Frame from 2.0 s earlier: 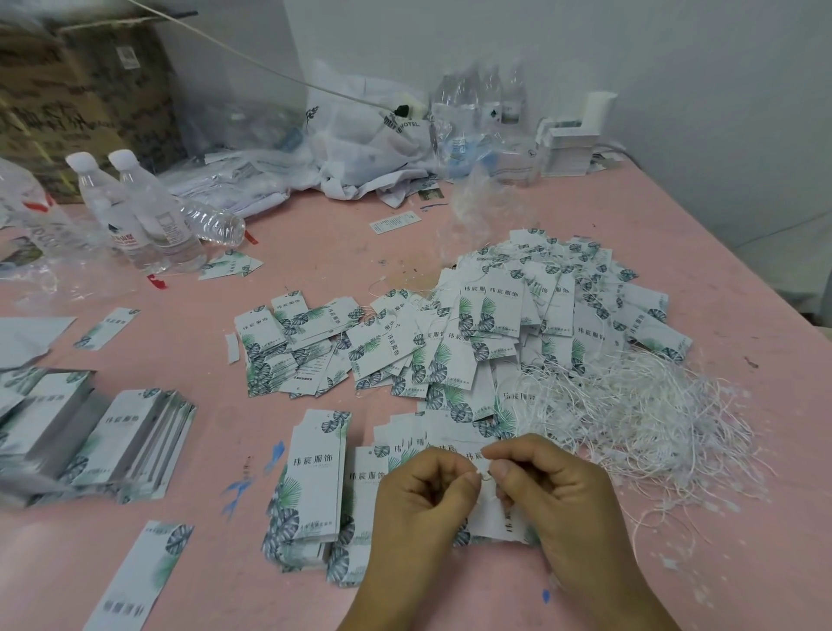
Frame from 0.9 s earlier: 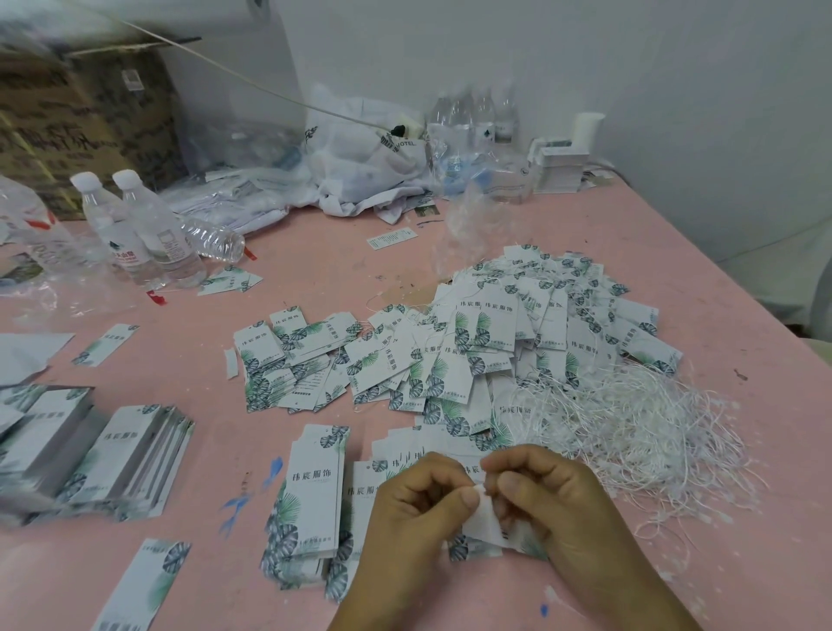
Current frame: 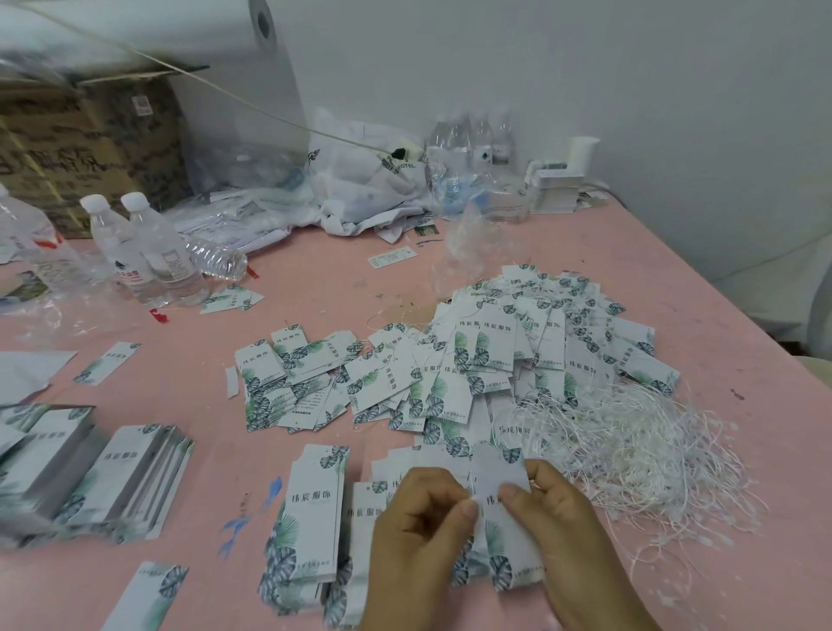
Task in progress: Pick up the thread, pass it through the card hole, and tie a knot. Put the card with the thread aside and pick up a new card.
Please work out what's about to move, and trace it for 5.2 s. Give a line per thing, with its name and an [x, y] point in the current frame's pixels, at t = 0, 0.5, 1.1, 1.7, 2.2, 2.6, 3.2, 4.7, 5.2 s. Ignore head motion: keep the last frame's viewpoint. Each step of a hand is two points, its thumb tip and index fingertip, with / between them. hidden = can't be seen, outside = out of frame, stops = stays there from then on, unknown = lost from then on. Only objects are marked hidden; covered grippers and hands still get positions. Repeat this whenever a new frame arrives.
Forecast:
leaf-print tag card (set 1): [504, 518] [502, 537] [498, 315] [490, 326] stops
left hand: [482, 511]/[466, 510] [486, 511]/[485, 509] [476, 526]/[489, 523] [483, 531]/[498, 533] [478, 525]/[487, 515] [486, 540]/[458, 507] [451, 516]/[458, 494] unknown
right hand: [496, 491]/[490, 472] [482, 509]/[469, 484] [505, 304]/[508, 317] [538, 444]/[549, 450] [545, 446]/[547, 458] [517, 474]/[522, 474] [495, 503]/[480, 483] unknown

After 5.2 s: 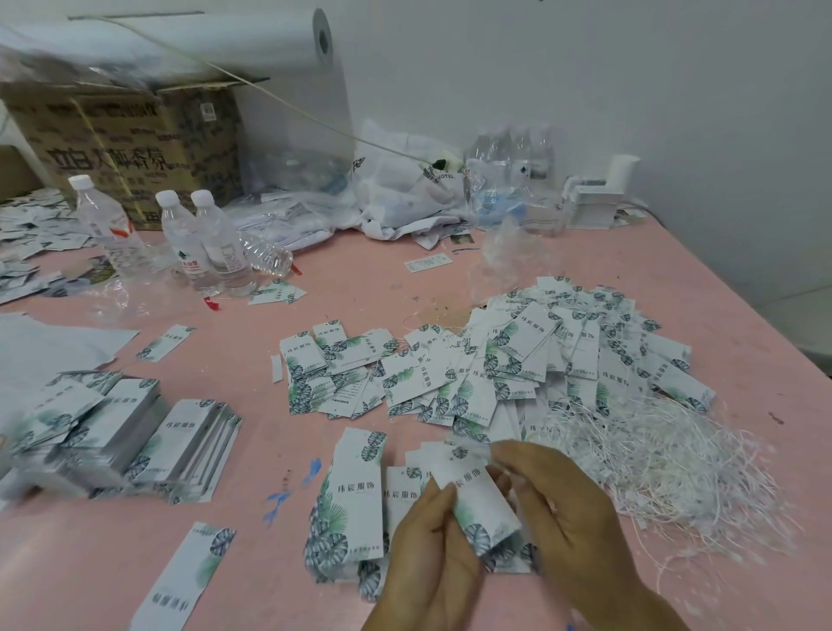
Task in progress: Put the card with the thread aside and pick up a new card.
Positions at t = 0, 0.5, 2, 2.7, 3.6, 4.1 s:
leaf-print tag card (set 2): hidden hidden [483, 548] [485, 558] [485, 559] [467, 541]
white thread (2): hidden hidden [714, 425] [508, 483] [504, 492] [545, 471]

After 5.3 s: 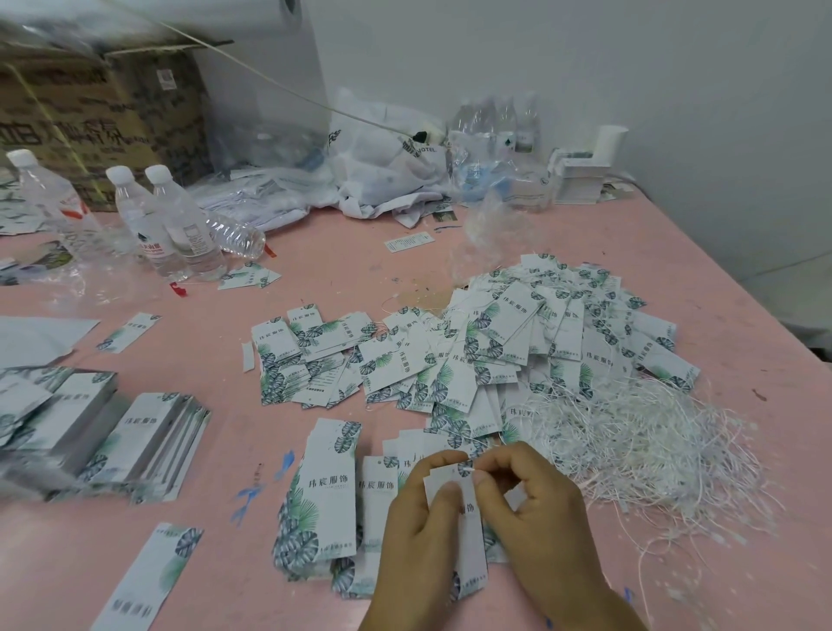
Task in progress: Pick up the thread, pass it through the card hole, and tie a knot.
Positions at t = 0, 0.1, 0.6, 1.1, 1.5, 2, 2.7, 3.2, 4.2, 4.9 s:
leaf-print tag card (set 2): [464, 531] [465, 530] [475, 534] [480, 532] [481, 539] [473, 537] [490, 555] [470, 536] [467, 543] [482, 543]
left hand: [452, 490]/[473, 461] [458, 482]/[474, 453] [481, 487]/[481, 455] [464, 487]/[473, 449] [485, 492]/[469, 457] [458, 468]/[446, 449] [472, 487]/[471, 462] [421, 462]/[452, 476] [447, 476]/[462, 484] [472, 472]/[469, 485]
right hand: [474, 478]/[473, 479] [475, 478]/[477, 482] [477, 481]/[484, 470] [484, 479]/[489, 479] [480, 489]/[480, 487] [501, 482]/[495, 477] [459, 487]/[464, 477] [469, 487]/[473, 480] [472, 487]/[468, 496] [469, 484]/[470, 483]

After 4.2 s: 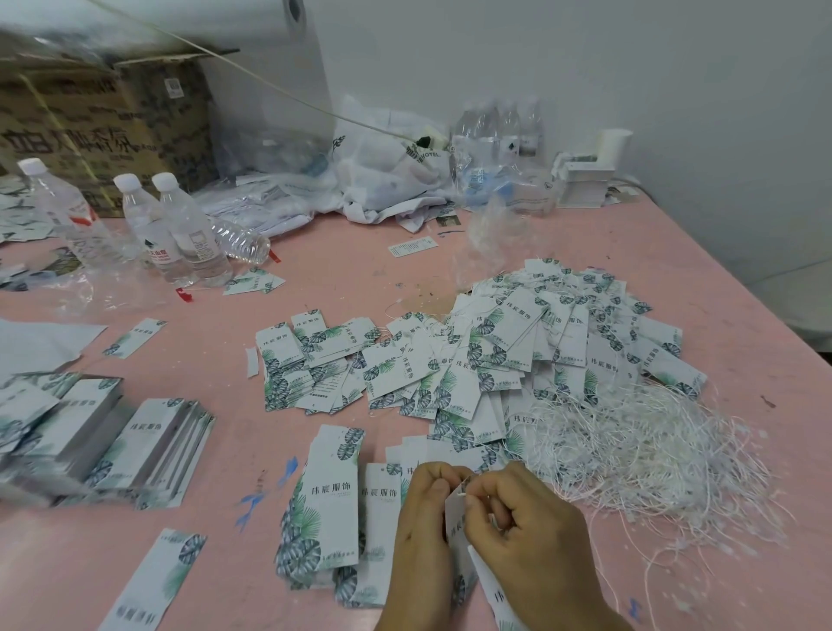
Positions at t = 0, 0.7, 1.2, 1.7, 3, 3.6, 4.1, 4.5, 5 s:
leaf-print tag card (set 2): [471, 553] [485, 552] [482, 533] [490, 536] [511, 545] [517, 551] [530, 562] [584, 548] [519, 566]
white thread (2): [464, 487] [472, 477] [482, 478] [480, 485] [495, 486] [476, 482] [498, 486] [499, 477] [479, 494]
left hand: [450, 484]/[465, 493] [475, 480]/[472, 493] [425, 459]/[427, 484] [404, 461]/[415, 464] [462, 553]/[494, 496] [480, 516]/[476, 478] [480, 509]/[485, 494] [471, 477]/[465, 503] [422, 490]/[442, 487]
right hand: [475, 496]/[471, 505] [472, 492]/[473, 492] [531, 474]/[523, 452] [547, 488]/[547, 485] [533, 467]/[524, 463] [497, 501]/[493, 500] [516, 507]/[505, 494] [539, 496]/[541, 483] [492, 505]/[495, 504]

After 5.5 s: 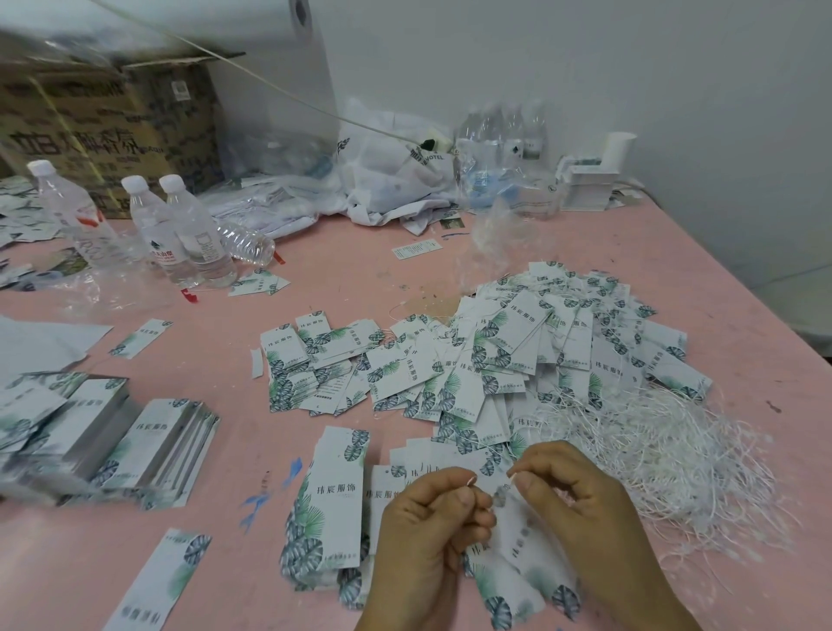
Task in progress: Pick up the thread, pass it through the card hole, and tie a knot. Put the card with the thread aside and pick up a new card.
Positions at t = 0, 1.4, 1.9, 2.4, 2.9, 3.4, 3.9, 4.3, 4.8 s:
leaf-print tag card (set 2): [517, 566] [509, 576] [515, 571] [508, 555] [510, 507] [529, 430] [526, 325] stops
leaf-print tag card (set 3): [511, 513] [511, 513] [511, 513] [511, 513] [511, 513] [511, 513] [511, 513] [500, 502] [496, 505]
white thread (2): [493, 485] [488, 495] [489, 498] [428, 484] hidden hidden hidden hidden hidden
left hand: [482, 507]/[485, 489] [500, 511]/[497, 512] [491, 508]/[478, 514] [424, 483]/[417, 476] [508, 518]/[506, 516] [484, 507]/[469, 482] [463, 516]/[471, 496] [466, 516]/[468, 493] [485, 511]/[418, 447]
right hand: [515, 481]/[506, 477] [483, 499]/[485, 499] [499, 495]/[494, 473] [489, 552]/[470, 531] [497, 471]/[482, 460] [517, 427]/[507, 426] [511, 389]/[509, 377] [493, 520]/[517, 495] [496, 480]/[498, 490]

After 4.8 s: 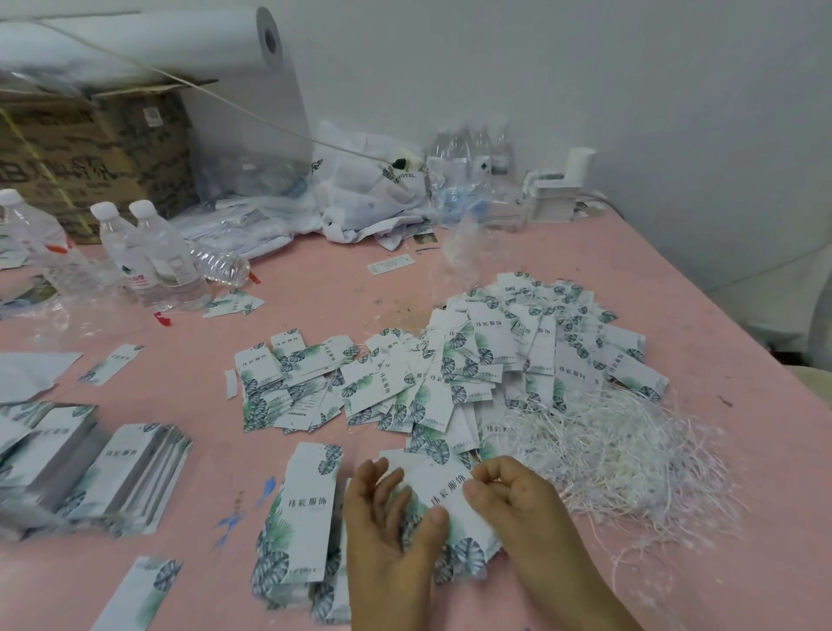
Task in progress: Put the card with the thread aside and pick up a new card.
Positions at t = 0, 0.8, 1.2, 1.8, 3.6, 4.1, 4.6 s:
leaf-print tag card (set 3): [452, 507] [426, 555] [440, 573] [430, 567] [435, 564] [434, 570] [434, 576]
white thread (3): hidden hidden [422, 497] [448, 502] [415, 498] [431, 493] [448, 487]
left hand: [450, 516]/[387, 458] [433, 494]/[427, 494] [451, 503]/[450, 508] [424, 490]/[437, 506] [423, 487]/[435, 506] unknown
right hand: [462, 486]/[463, 494] [472, 458]/[475, 463] [453, 502]/[456, 514] [484, 469]/[489, 472] unknown

